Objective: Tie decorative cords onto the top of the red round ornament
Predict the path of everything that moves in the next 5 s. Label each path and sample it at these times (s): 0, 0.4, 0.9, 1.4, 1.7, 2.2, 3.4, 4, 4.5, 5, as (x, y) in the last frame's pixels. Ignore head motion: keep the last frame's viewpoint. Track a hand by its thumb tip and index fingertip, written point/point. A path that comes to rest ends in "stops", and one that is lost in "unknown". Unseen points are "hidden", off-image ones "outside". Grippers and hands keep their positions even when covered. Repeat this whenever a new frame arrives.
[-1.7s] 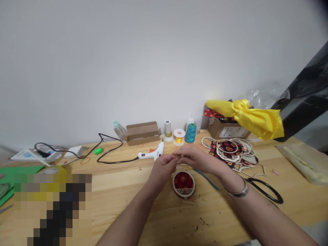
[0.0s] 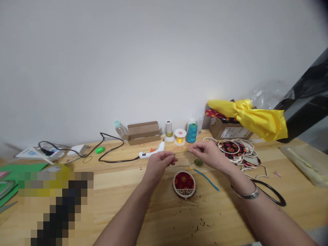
thin gold cord: (182, 152) (182, 153) (184, 153) (185, 152) (185, 152) (185, 153) (184, 149) (180, 155) (180, 158) (181, 159)
left hand: (175, 156)/(175, 156) (177, 158)/(176, 156) (180, 162)/(179, 156) (180, 163)/(179, 156) (180, 163)/(179, 156) (178, 161)/(181, 159) (167, 150)/(168, 155) (180, 160)/(183, 163) stops
right hand: (190, 149)/(191, 156) (191, 150)/(191, 155) (192, 149)/(191, 152) (193, 148)/(192, 152) (194, 148)/(192, 151) (194, 149)/(192, 152) (203, 144)/(205, 152) (183, 161)/(177, 150) (184, 159)/(180, 158) (185, 158)/(183, 161)

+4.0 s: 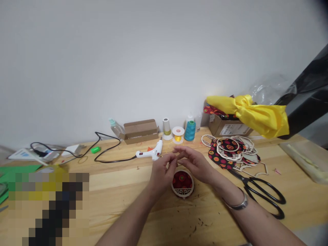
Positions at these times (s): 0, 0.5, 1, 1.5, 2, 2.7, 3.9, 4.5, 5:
left hand: (177, 159)/(180, 162) (176, 159)/(179, 163) (176, 159)/(180, 162) (176, 158)/(179, 157) (177, 157)/(180, 159) (177, 156)/(181, 156) (170, 152)/(173, 152) (176, 155)/(178, 159) (183, 159)/(185, 166)
right hand: (180, 160)/(174, 149) (181, 158)/(177, 157) (183, 156)/(180, 159) (185, 153)/(184, 157) (182, 153)/(182, 156) (179, 157)/(177, 160) (176, 162)/(171, 156) (182, 153)/(181, 151) (182, 155)/(183, 157)

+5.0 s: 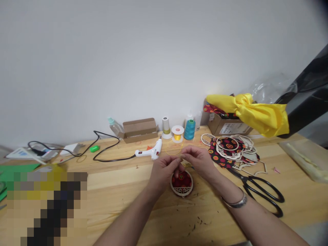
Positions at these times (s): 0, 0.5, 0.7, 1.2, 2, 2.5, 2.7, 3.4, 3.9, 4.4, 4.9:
thin gold cord: (181, 158) (182, 157) (182, 155) (182, 157) (182, 159) (184, 142) (185, 138) (188, 136) (187, 138) (178, 143) (177, 140)
left hand: (182, 158)/(185, 165) (183, 159)/(185, 166) (183, 159)/(184, 166) (182, 159)/(184, 164) (182, 158)/(185, 164) (174, 153)/(178, 158) (173, 153)/(178, 155) (177, 157)/(179, 157) (175, 157)/(180, 156) (176, 156)/(177, 149) (177, 155)/(180, 158)
right hand: (181, 155)/(182, 156) (182, 153)/(184, 155) (184, 150)/(184, 152) (182, 155)/(182, 156) (182, 156)/(183, 158) (191, 129)/(193, 134) (195, 121)/(198, 125) (199, 113)/(203, 117) (195, 116)/(199, 120) (183, 123)/(186, 128) (185, 120)/(187, 124)

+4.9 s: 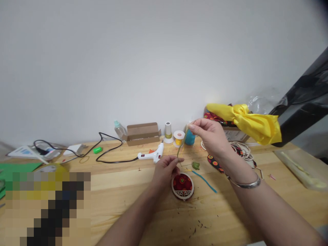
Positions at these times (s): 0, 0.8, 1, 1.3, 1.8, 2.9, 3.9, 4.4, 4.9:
thin gold cord: (181, 143) (186, 145) (186, 143) (182, 141) (182, 141) (161, 153) (186, 166) (182, 165) (183, 160)
small green-gold thread bundle: (195, 165) (195, 165) (195, 165) (193, 161) (193, 159) (193, 153) stops
left hand: (180, 158)/(183, 161) (178, 157)/(178, 165) (173, 153)/(174, 158) (166, 145)/(167, 143) (173, 134)/(174, 137) (143, 140)/(141, 143) (154, 174)/(154, 173) (184, 164)/(186, 171) (182, 166)/(183, 167)
right hand: (190, 126)/(191, 129) (198, 124)/(199, 129) (200, 127)/(201, 131) (198, 133)/(200, 137) (189, 144)/(190, 147) (202, 146)/(199, 146) (191, 157)/(191, 162) (183, 166)/(183, 168) (188, 152)/(186, 154)

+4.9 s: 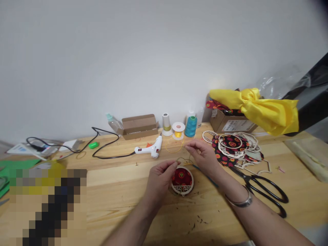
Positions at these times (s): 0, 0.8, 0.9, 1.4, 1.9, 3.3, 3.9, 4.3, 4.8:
thin gold cord: (180, 155) (179, 161) (179, 162) (177, 160) (181, 154) (181, 161) (179, 163) (179, 161) (174, 159)
left hand: (179, 162)/(180, 162) (180, 163)/(183, 161) (180, 163)/(183, 161) (180, 162)/(181, 160) (176, 161)/(178, 166) (168, 160)/(171, 150) (179, 164)/(181, 164) (178, 163)/(180, 165) (172, 160)/(174, 163)
right hand: (186, 146)/(185, 149) (180, 159)/(181, 162) (181, 157)/(182, 161) (179, 161)/(176, 157) (187, 147)/(189, 149) (185, 153)/(186, 155) (180, 159)/(180, 162) (181, 159)/(179, 157) (180, 160)/(179, 162)

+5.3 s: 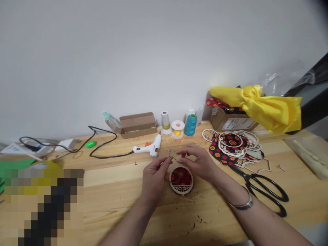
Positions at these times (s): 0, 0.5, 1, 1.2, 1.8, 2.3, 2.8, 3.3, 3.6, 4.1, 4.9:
thin gold cord: (173, 158) (171, 160) (171, 160) (167, 160) (165, 159) (168, 160) (178, 162) (181, 165) (179, 165) (180, 164) (176, 160)
large black scissors: (254, 183) (254, 183) (254, 183) (254, 183) (254, 186) (248, 179) (192, 153) (191, 157) (192, 154) (194, 151) (198, 142)
left hand: (171, 159)/(172, 161) (171, 159)/(172, 159) (171, 159)/(173, 158) (167, 157)/(168, 158) (163, 156)/(164, 155) (168, 157)/(169, 157) (178, 162)/(180, 169) (182, 166)/(182, 177) (179, 165)/(183, 176) (180, 165)/(184, 172) (175, 161)/(176, 163)
right hand: (178, 160)/(176, 155) (176, 165)/(175, 168) (175, 165)/(174, 167) (192, 162)/(189, 159) (272, 199)/(260, 185) (223, 182)/(224, 180) (181, 164)/(190, 159) (181, 170)/(185, 163) (180, 166)/(185, 160) (181, 163)/(186, 157) (187, 151)/(190, 150)

